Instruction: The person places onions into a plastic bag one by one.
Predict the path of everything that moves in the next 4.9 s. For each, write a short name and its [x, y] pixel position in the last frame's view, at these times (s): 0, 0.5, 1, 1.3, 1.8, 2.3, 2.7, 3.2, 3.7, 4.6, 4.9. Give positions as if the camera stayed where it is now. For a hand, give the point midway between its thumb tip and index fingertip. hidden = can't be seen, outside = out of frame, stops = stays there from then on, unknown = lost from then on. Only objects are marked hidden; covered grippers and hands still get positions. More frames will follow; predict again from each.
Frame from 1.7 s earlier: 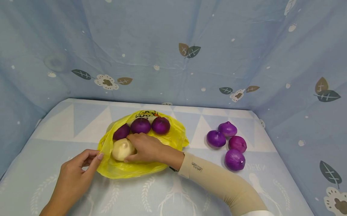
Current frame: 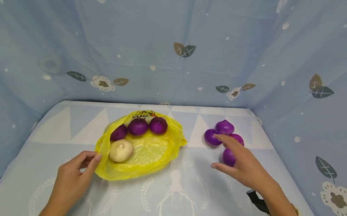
purple onion: [229, 158] [229, 158] [229, 158] [232, 158] [229, 157] [228, 157] [228, 157] [219, 152] [193, 147] [152, 140] [146, 144]
right hand: [212, 151] [237, 156] [236, 161] [234, 161] [230, 159] [230, 159] [229, 159] [221, 155] [195, 151] [154, 142] [147, 146]

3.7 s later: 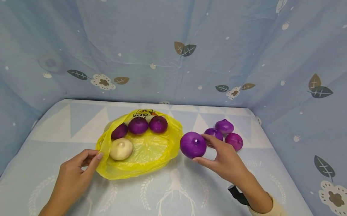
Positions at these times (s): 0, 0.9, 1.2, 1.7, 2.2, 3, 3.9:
purple onion: [193, 145] [152, 138] [146, 142] [143, 144] stops
right hand: [195, 149] [154, 140] [147, 144] [144, 145] [142, 146] [143, 144] [190, 139]

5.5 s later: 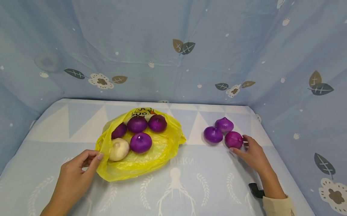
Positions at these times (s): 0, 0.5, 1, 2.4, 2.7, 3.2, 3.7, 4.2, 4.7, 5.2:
magenta onion: [234, 140] [233, 140] [234, 140] [232, 141] [226, 142] [212, 138] [192, 137] [167, 138] [157, 136] [159, 137]
right hand: [236, 143] [233, 142] [233, 142] [231, 143] [226, 144] [212, 143] [191, 142] [167, 141] [158, 139] [158, 140]

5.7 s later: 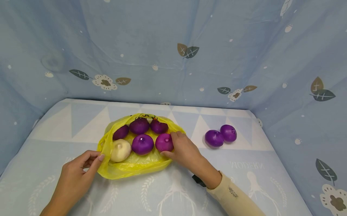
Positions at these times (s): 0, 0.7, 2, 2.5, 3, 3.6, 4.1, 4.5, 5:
right hand: [164, 146] [163, 146] [174, 140] [192, 142] [212, 141] [218, 139] [216, 140] stops

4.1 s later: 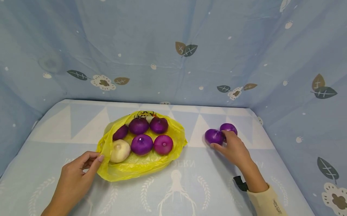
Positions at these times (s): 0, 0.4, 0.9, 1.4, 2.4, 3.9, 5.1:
purple onion: [214, 137] [214, 137] [214, 137] [213, 138] [189, 131] [130, 163] [132, 167]
right hand: [216, 139] [215, 140] [214, 140] [215, 140] [190, 136] [132, 165] [136, 168]

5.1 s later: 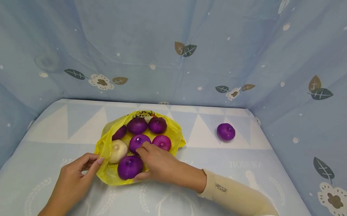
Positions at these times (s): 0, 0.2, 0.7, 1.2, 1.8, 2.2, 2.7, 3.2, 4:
purple onion: [226, 132] [226, 132] [226, 132] [226, 132] [226, 132] [226, 131] [226, 131] [223, 133] [194, 141]
right hand: [134, 168] [138, 163] [174, 146] [220, 129] [230, 131] [227, 135] [227, 135] [225, 137] [195, 146]

